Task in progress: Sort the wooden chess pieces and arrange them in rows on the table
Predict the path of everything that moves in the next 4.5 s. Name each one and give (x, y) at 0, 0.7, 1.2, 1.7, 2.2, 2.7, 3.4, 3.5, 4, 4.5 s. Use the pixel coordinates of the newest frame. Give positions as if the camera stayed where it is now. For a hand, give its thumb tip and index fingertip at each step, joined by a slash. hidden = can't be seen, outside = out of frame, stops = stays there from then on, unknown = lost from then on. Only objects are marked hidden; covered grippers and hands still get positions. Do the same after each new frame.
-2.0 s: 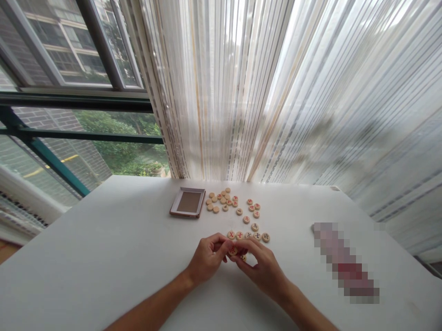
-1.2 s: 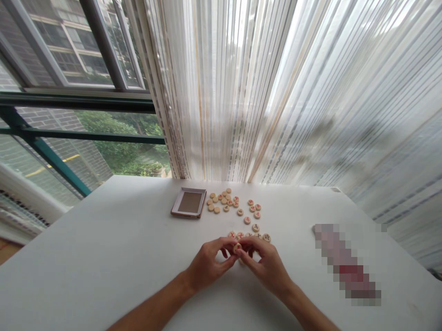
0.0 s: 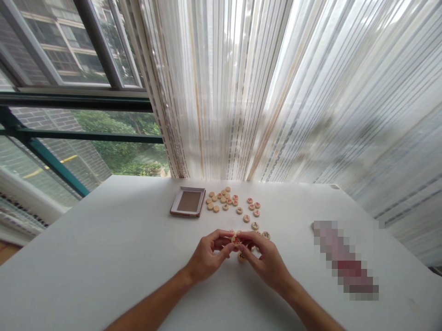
round wooden chess piece with red character: (235, 242) (233, 250) (236, 242) (238, 249) (232, 240) (229, 214) (229, 210) stops
left hand: (236, 247)/(235, 237) (236, 247)/(228, 248) (234, 244)/(235, 237) (237, 257)/(240, 245) (232, 247)/(233, 236) (231, 217)/(230, 212) (230, 214)/(232, 210) (230, 214)/(233, 211) (217, 211)/(217, 208) (223, 202)/(223, 200)
right hand: (242, 246)/(237, 238) (237, 255)/(231, 251) (240, 248)/(235, 237) (238, 249)/(238, 248) (249, 236)/(248, 241) (274, 213)/(271, 218) (274, 212)/(271, 216) (274, 211)/(270, 216) (260, 213)/(263, 205) (248, 204)/(250, 197)

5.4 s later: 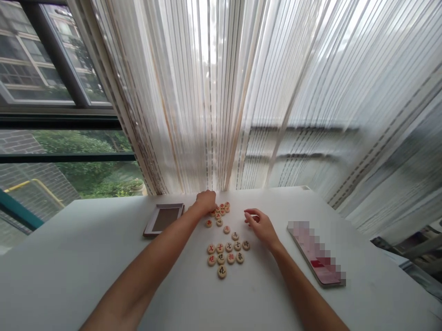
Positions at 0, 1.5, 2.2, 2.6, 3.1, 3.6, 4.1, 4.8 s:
round wooden chess piece with black character: hidden (230, 236) (212, 258) (213, 254) (215, 259) (215, 261) (213, 255) (213, 257)
right hand: (246, 213)/(243, 212) (229, 240)/(229, 233) (216, 265)/(209, 257) (217, 262)/(212, 251) (216, 261)/(216, 258) (220, 255)/(216, 260) (220, 260)/(217, 251) (218, 266)/(212, 257)

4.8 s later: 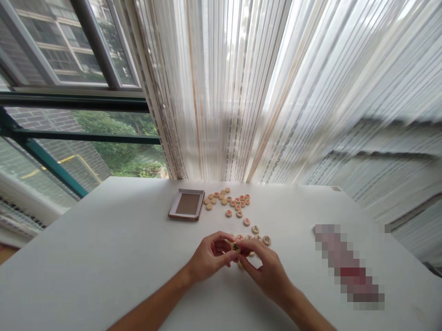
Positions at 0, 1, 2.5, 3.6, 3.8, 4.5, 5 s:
round wooden chess piece with black character: (235, 246) (236, 250) (235, 245) (235, 243) (236, 245) (238, 254) (220, 223)
left hand: (237, 254)/(235, 243) (233, 245)/(236, 245) (234, 249)/(237, 241) (236, 250)/(237, 239) (237, 253)/(238, 241) (240, 262)/(240, 251) (223, 228)/(219, 219)
right hand: (241, 256)/(236, 247) (238, 257)/(236, 248) (239, 251)/(235, 242) (239, 251)/(237, 242) (240, 250)/(237, 241) (241, 248)/(237, 252) (281, 215)/(277, 215)

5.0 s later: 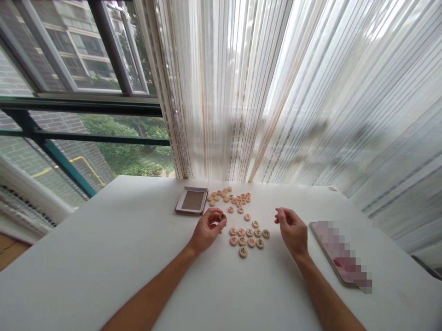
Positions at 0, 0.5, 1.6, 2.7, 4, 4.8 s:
round wooden chess piece with black character: (223, 217) (240, 211) (240, 223) stops
left hand: (226, 221)/(222, 215) (241, 212)/(237, 211) (242, 220)/(241, 220) (235, 233)/(227, 229) (214, 198)/(216, 193) (234, 186)/(233, 183)
right hand: (279, 211)/(276, 211) (278, 208)/(275, 210) (264, 216)/(252, 215) (261, 218)/(249, 216) (267, 212)/(260, 213) (269, 211)/(261, 211)

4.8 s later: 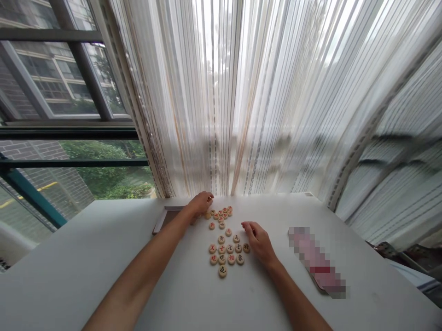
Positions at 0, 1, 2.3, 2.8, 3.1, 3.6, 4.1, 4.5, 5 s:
round wooden chess piece with red character: (210, 200) (211, 263) (211, 258) (215, 270) (212, 268) (211, 260) (217, 251) (229, 236) (227, 240)
left hand: (215, 200)/(215, 197) (208, 260)/(212, 259) (210, 266)/(212, 255) (211, 280)/(215, 269) (210, 277)/(212, 265) (210, 269)/(211, 257) (218, 255)/(219, 247) (235, 238)/(230, 235) (233, 235)/(232, 240)
right hand: (247, 223)/(241, 224) (215, 270)/(208, 261) (216, 265)/(211, 256) (211, 271)/(215, 271) (215, 265)/(213, 267) (216, 265)/(211, 258) (224, 255)/(218, 248) (232, 242)/(230, 235) (230, 245)/(231, 239)

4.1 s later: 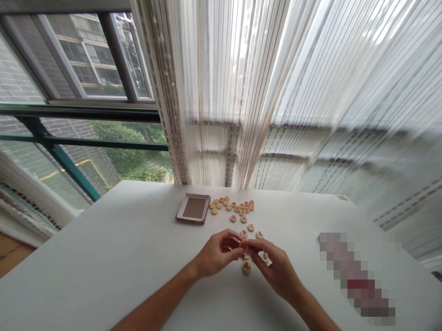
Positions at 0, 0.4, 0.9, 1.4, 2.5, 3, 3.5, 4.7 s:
round wooden chess piece with red character: (244, 246) (257, 233) (254, 237) (257, 231) (255, 237) (256, 235) (254, 233) (258, 236)
left hand: (246, 252)/(245, 242) (266, 237)/(257, 232) (262, 234)/(258, 237) (260, 242)/(262, 232) (258, 247)/(257, 237) (257, 243)/(257, 234) (259, 241)/(255, 232) (260, 245)/(260, 236)
right hand: (252, 252)/(245, 244) (261, 241)/(257, 232) (257, 243)/(258, 236) (262, 236)/(260, 234) (263, 234)/(262, 234) (260, 241)/(258, 233) stops

